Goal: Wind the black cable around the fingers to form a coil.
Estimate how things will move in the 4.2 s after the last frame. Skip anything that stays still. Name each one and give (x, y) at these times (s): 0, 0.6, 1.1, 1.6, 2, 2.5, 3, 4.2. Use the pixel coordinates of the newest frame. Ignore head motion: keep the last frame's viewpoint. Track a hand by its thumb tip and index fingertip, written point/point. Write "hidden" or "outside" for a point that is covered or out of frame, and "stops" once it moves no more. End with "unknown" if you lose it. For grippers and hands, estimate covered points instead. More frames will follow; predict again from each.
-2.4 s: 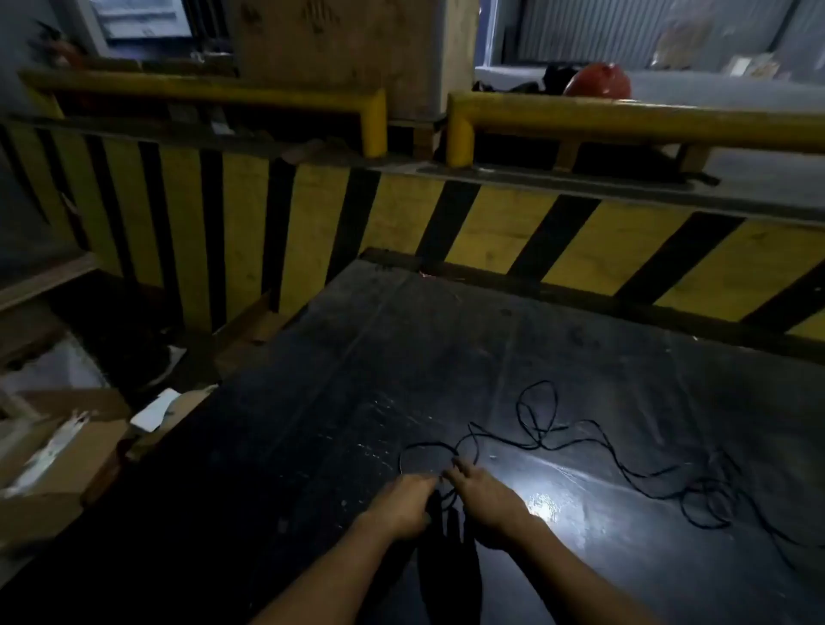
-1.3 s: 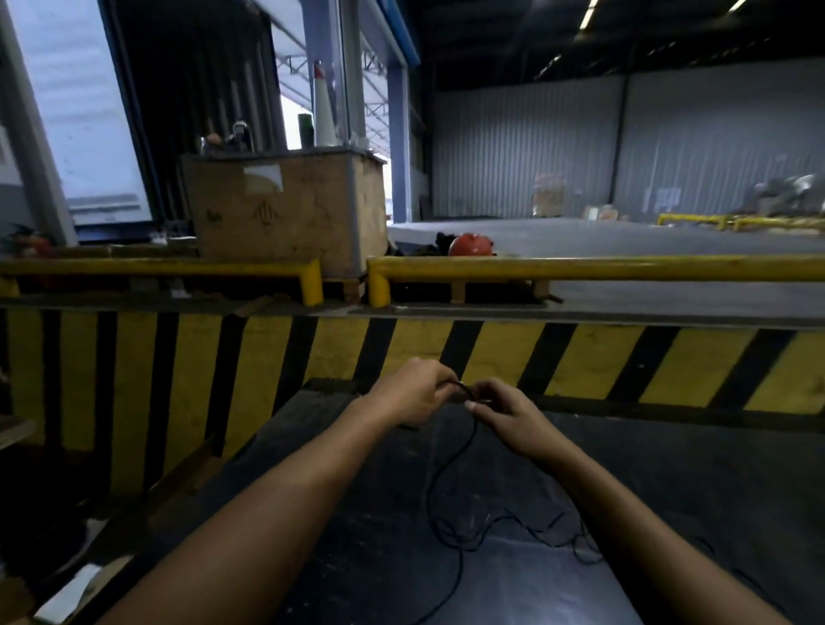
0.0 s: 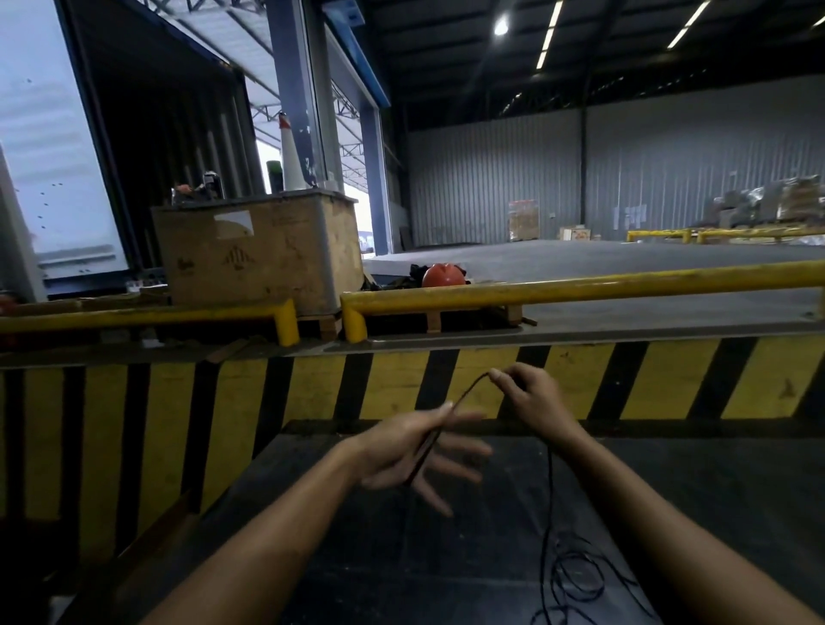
black cable: (548, 496) (549, 501) (427, 466) (434, 406) (434, 453) (462, 380) (442, 460) (480, 353)
left hand: (455, 405)/(487, 413) (427, 424)/(443, 431) (434, 361)/(450, 349) (441, 361)/(479, 357) (430, 406)/(441, 414) (462, 334)/(495, 325) (464, 428)/(486, 445) (473, 311)/(501, 298)
right hand: (490, 373)/(484, 381) (488, 387)/(490, 398) (420, 485)/(429, 504) (479, 411)/(469, 423) (469, 456)/(475, 470) (439, 488)/(432, 507) (535, 370)/(537, 378) (459, 460)/(458, 480)

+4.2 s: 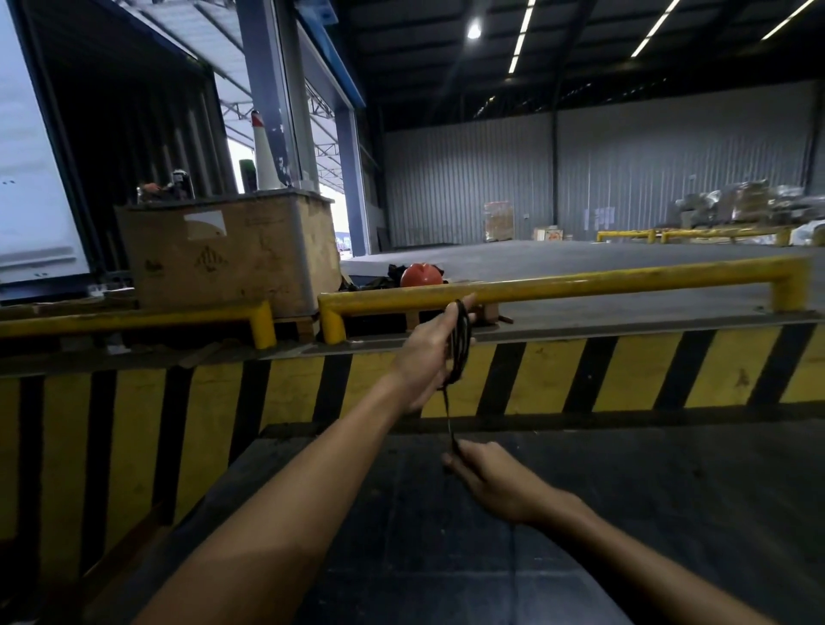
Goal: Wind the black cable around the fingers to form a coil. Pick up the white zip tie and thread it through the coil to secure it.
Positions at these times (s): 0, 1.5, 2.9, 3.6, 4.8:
black cable: (458, 348) (426, 381) (395, 413) (476, 431) (480, 581)
left hand: (450, 307)/(477, 295) (433, 328)/(478, 334) (408, 363)/(424, 364) (444, 354)/(493, 415) (501, 486)/(472, 539)
right hand: (439, 453)/(439, 473) (469, 353)/(459, 368) (458, 489)/(465, 504) (493, 406)/(473, 410) (492, 556)/(494, 555)

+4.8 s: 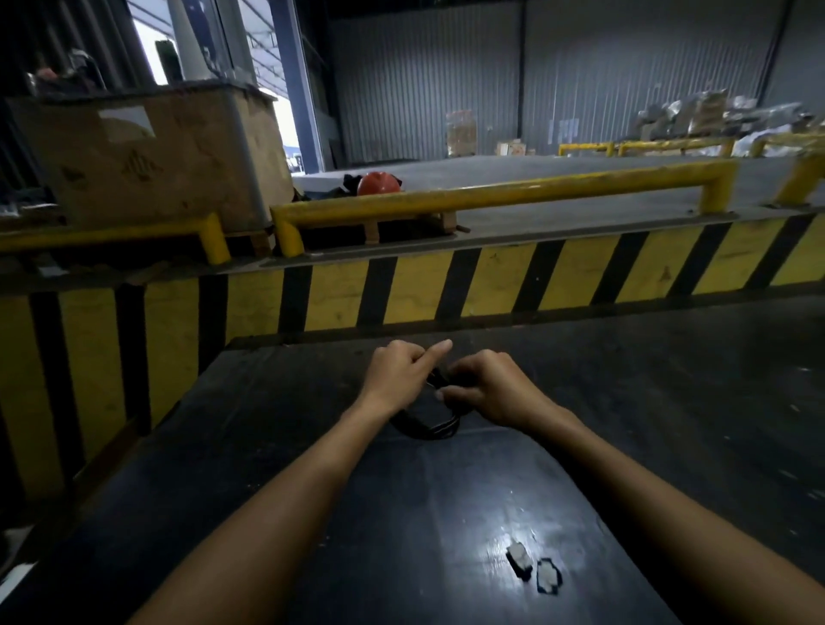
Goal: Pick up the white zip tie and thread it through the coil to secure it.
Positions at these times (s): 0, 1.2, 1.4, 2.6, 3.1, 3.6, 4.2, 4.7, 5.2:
black cable: (429, 410) (408, 484) (425, 434) (443, 342) (452, 343) (439, 337) (445, 338) (465, 360) (475, 436)
white cable tie: (518, 557) (465, 428) (459, 373) (454, 287) (462, 286) (450, 280) (452, 287) (480, 319) (501, 436)
left hand: (447, 340)/(423, 383) (435, 442)/(432, 440) (454, 388)/(455, 389) (441, 280)/(446, 282) (451, 281)/(461, 298) (444, 274)/(452, 289) (444, 277)/(452, 295) (463, 342)/(457, 329) (475, 421)/(472, 412)
right hand: (438, 391)/(440, 392) (469, 431)/(477, 424) (460, 373)/(466, 369) (466, 295)/(461, 296) (469, 299)/(474, 279) (443, 345)/(442, 302) (452, 300)/(452, 304) (482, 325)/(489, 313) (519, 449)/(522, 444)

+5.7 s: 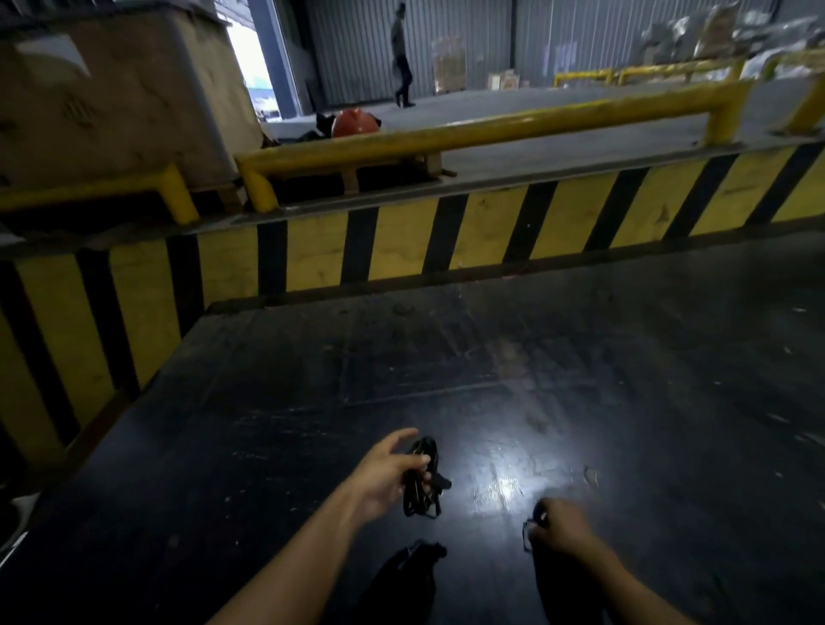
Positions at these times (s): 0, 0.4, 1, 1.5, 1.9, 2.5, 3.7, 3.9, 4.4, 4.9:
black cable: (423, 479) (423, 429) (452, 344) (456, 327) (464, 328) (470, 302) (435, 301) (446, 297) (478, 295) (479, 298)
white cable tie: (441, 483) (445, 428) hidden hidden hidden hidden hidden hidden hidden (462, 328)
white cable tie: (531, 533) (490, 398) (477, 288) (485, 261) (499, 248) (510, 256) (472, 297) (457, 311) (504, 278) (529, 261)
left hand: (427, 464)/(422, 434) (431, 410)/(438, 394) (469, 303)/(482, 308) (479, 291)/(491, 296) (480, 295)/(498, 291) (485, 275)/(491, 296) (440, 263)/(435, 246) (432, 265)/(449, 257) (431, 288)/(438, 236) (452, 275)/(459, 271)
right hand: (530, 530)/(536, 530) (499, 392)/(495, 381) (487, 294)/(490, 286) (488, 273)/(489, 270) (495, 262)/(499, 268) (497, 261)/(493, 279) (462, 304)/(462, 305) (446, 316)/(443, 314) (494, 291)/(490, 295) (524, 268)/(510, 277)

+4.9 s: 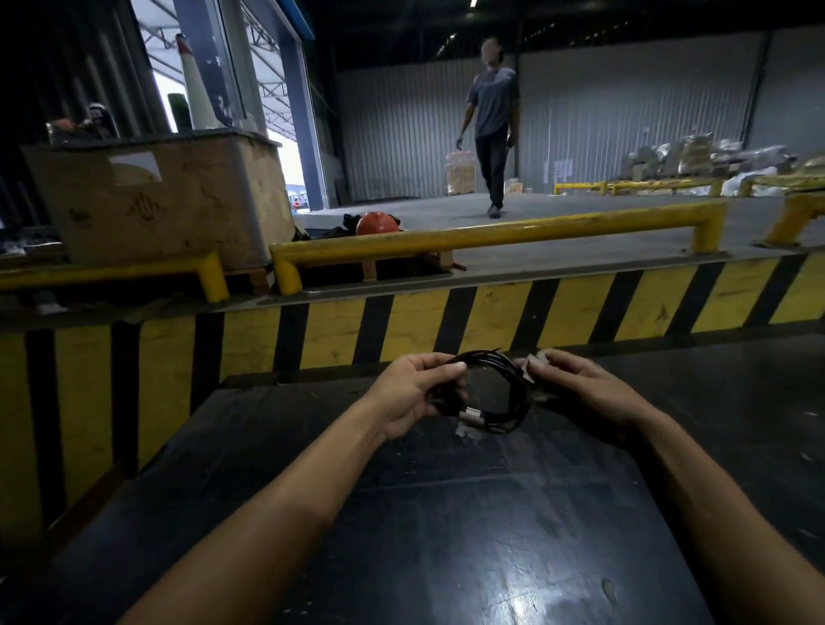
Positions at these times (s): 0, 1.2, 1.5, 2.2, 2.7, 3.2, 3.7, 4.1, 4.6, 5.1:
black cable: (486, 392) (519, 411) (517, 413) (510, 426) (469, 404) (489, 408) (490, 420) (492, 438) (490, 445) (504, 527)
white cable tie: (470, 420) (516, 440) (515, 443) (505, 458) (464, 435) (479, 440) (474, 448) (471, 466) (466, 464) (481, 519)
white cable tie: (528, 367) (498, 376) (494, 382) (493, 419) (514, 407) (500, 391) (504, 396) (509, 416) (511, 415) (528, 518)
left hand: (462, 370)/(468, 366) (491, 381)/(504, 376) (492, 383)/(504, 372) (494, 398)/(503, 389) (460, 384)/(461, 375) (475, 389)/(481, 375) (479, 404)/(484, 389) (481, 422)/(487, 409) (477, 437)/(480, 415) (494, 530)/(488, 516)
right hand: (526, 367)/(514, 374) (502, 381)/(501, 375) (496, 392)/(495, 384) (493, 423)/(487, 415) (512, 407)/(509, 406) (497, 397)/(494, 383) (508, 399)/(508, 390) (513, 406)/(519, 419) (513, 400)/(526, 393) (522, 520)/(532, 515)

